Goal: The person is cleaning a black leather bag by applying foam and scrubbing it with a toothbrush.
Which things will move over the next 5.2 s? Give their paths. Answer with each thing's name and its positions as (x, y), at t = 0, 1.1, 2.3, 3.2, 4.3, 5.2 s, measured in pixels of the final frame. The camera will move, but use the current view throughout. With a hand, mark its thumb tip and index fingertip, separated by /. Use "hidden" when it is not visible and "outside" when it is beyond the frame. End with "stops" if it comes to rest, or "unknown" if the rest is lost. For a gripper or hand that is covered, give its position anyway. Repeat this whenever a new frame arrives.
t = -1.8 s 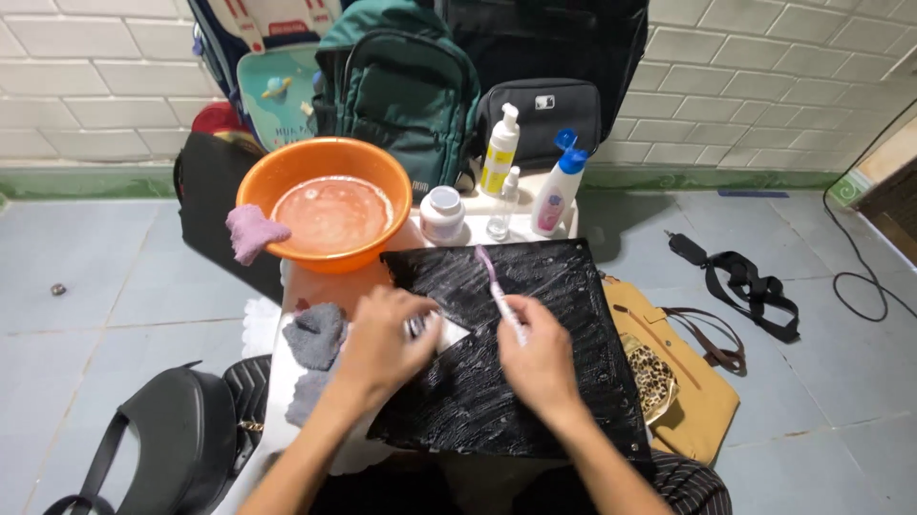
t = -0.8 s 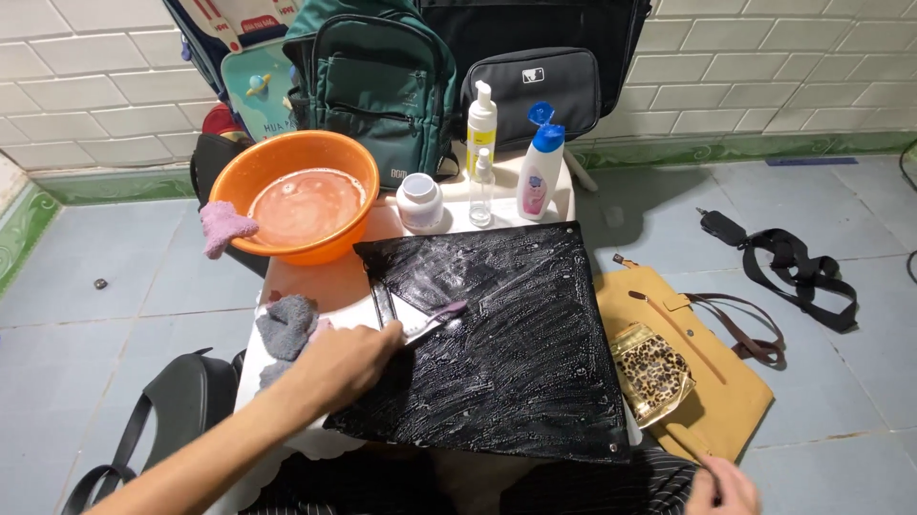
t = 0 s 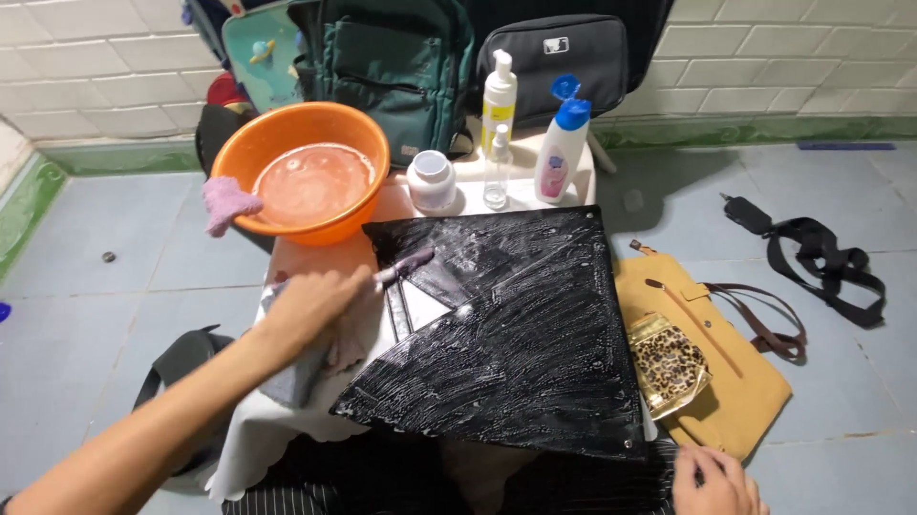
purple and white toothbrush: (381, 278) (418, 275) (461, 282) (475, 240) (437, 274) (420, 277)
left hand: (349, 295)/(354, 275) (396, 292)/(402, 278) (446, 292)/(444, 286) (463, 247)/(462, 241) (407, 287)/(412, 281) (399, 293)/(408, 292)
right hand: (685, 460)/(687, 452) (550, 343)/(546, 303) (539, 342)/(530, 300) stops

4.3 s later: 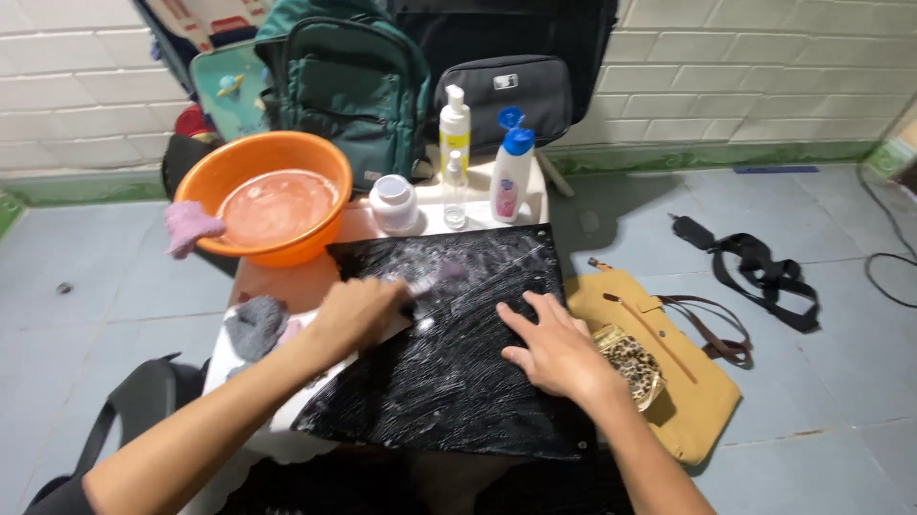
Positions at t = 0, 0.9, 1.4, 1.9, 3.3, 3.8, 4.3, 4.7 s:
purple and white toothbrush: (414, 289) (398, 292) (433, 295) (453, 288) (439, 305) (417, 292) (473, 258) (498, 270)
left hand: (385, 302)/(391, 296) (377, 307)/(387, 307) (421, 306)/(416, 304) (440, 291)/(432, 295) (414, 323)/(413, 311) (397, 310)/(393, 303) (456, 268)/(452, 268) (482, 278)/(474, 278)
right hand: (506, 350)/(501, 310) (509, 348)/(503, 310) (507, 350)/(501, 312) (508, 347)/(503, 309) (506, 348)/(510, 315) (505, 350)/(516, 328) stops

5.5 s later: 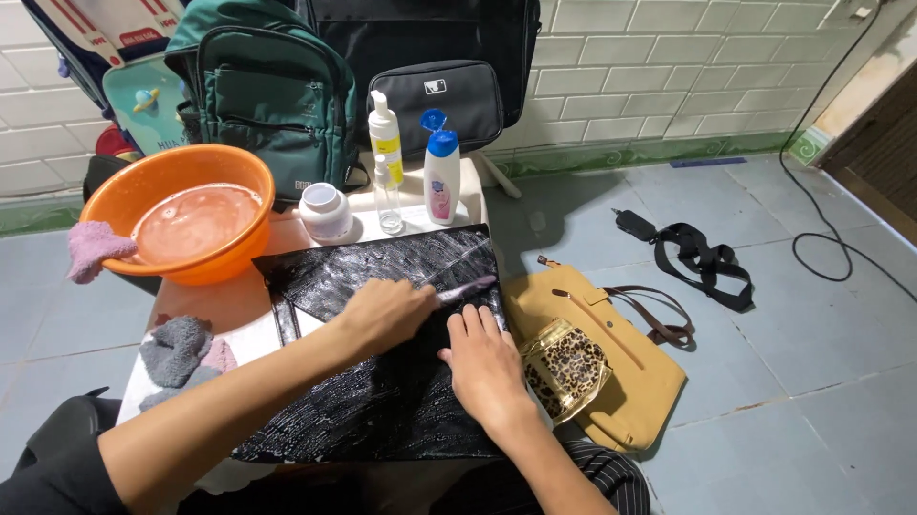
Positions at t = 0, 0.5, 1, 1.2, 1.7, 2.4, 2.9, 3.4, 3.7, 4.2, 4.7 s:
purple and white toothbrush: (441, 298) (443, 285) (369, 313) (393, 358) (383, 368) (326, 352) (297, 384) (314, 412) (306, 388) (339, 394) (348, 387)
left hand: (424, 308)/(418, 305) (429, 293)/(418, 289) (351, 326)/(344, 326) (373, 367)/(368, 372) (362, 386)/(345, 385) (305, 371)/(284, 368) (281, 406)/(257, 406) (287, 452)/(275, 444) (293, 410)/(273, 417) (315, 425)/(301, 418) (327, 407)/(308, 414)
right hand: (442, 353)/(456, 332) (443, 351)/(457, 331) (446, 358)/(465, 336) (456, 369)/(467, 337) (455, 366)/(469, 331) (456, 370)/(470, 336) (460, 370)/(473, 336) (463, 366)/(474, 333) (464, 367)/(474, 333) (460, 370)/(472, 335) (457, 369)/(465, 336)

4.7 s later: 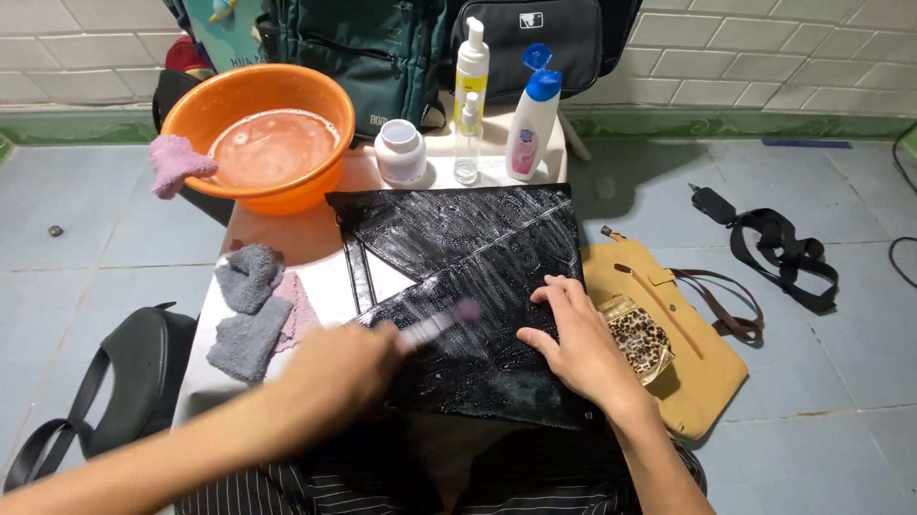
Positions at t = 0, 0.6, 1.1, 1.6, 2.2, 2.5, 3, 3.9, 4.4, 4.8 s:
purple and white toothbrush: (415, 336) (456, 302) (492, 343) (478, 273) (567, 361) (610, 314) (580, 319) (450, 337) (401, 372) (419, 360)
left hand: (395, 352)/(374, 356) (433, 319)/(424, 316) (480, 352)/(444, 359) (456, 280)/(438, 289) (548, 413)/(561, 379) (524, 450)/(514, 368) (329, 408)/(336, 328) (327, 408)/(295, 389) (338, 411)/(296, 390) (338, 407)/(298, 390)
right hand: (525, 335)/(536, 302) (558, 355)/(566, 253) (569, 360)/(588, 277) (577, 388)/(572, 368) (543, 392)/(535, 366) (621, 342)/(621, 311) (587, 342)/(566, 329) (464, 374)/(451, 335) (424, 416)/(403, 361) (434, 408)/(424, 365)

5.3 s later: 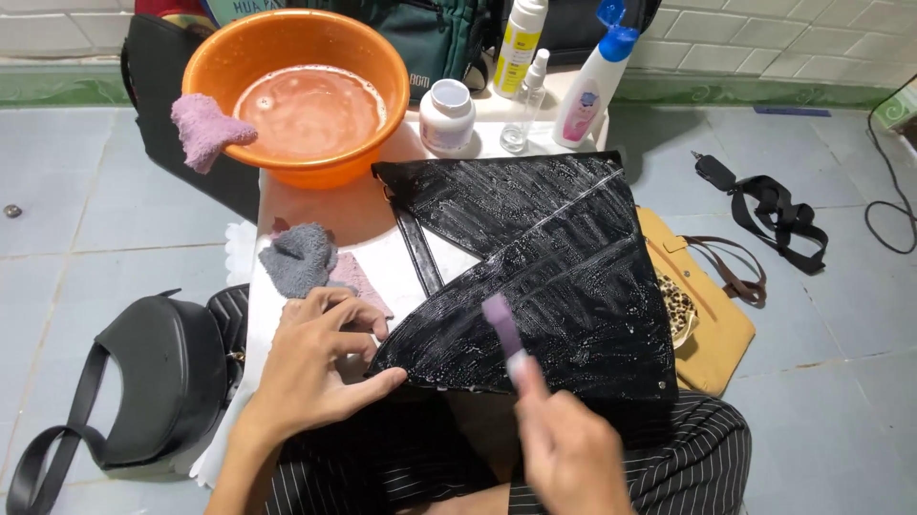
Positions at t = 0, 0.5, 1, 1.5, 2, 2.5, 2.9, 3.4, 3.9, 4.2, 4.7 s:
purple and white toothbrush: (516, 360) (489, 361) (514, 389) (513, 358) (545, 363) (560, 369) (508, 405) (504, 423) (529, 409) (579, 397) (607, 402)
left hand: (400, 381)/(356, 385) (401, 379)/(356, 380) (398, 381)/(353, 383) (397, 380)/(352, 381) (393, 378)/(354, 379) (393, 376)/(355, 377) (393, 377)/(371, 369) (469, 403)/(481, 391) (466, 392)/(509, 365) (494, 392)/(525, 397) (513, 390)/(545, 400)
right hand: (525, 408)/(522, 359) (506, 413)/(494, 356) (529, 435)/(512, 392) (521, 414)/(519, 354) (546, 410)/(556, 362) (566, 420)/(574, 371) (529, 451)/(517, 410) (526, 476)/(513, 416) (546, 450)/(536, 399) (594, 448)/(597, 399) (602, 446)/(618, 402)

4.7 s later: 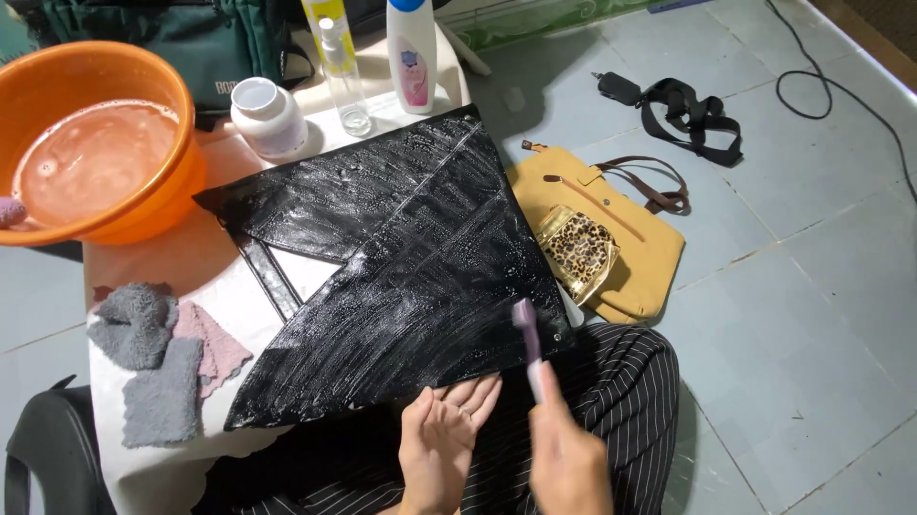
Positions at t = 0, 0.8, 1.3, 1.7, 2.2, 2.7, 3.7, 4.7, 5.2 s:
purple and white toothbrush: (536, 372) (525, 409) (565, 395) (555, 397) (571, 385) (529, 359) (480, 373) (479, 371) (447, 366)
left hand: (427, 393)/(458, 395) (481, 348)/(539, 363) (500, 342)/(532, 340) (497, 328)/(544, 311) (502, 331)/(550, 319) (485, 345)/(536, 366) (464, 385)/(506, 383) (455, 403)/(463, 409) (423, 397)/(461, 381)
right hand: (539, 418)/(547, 369) (533, 461)/(535, 400) (560, 443)/(576, 391) (561, 447)/(567, 396) (573, 438)/(583, 383) (551, 411)/(541, 349) (523, 413)/(486, 370) (526, 420)/(504, 379) (495, 397)/(463, 363)

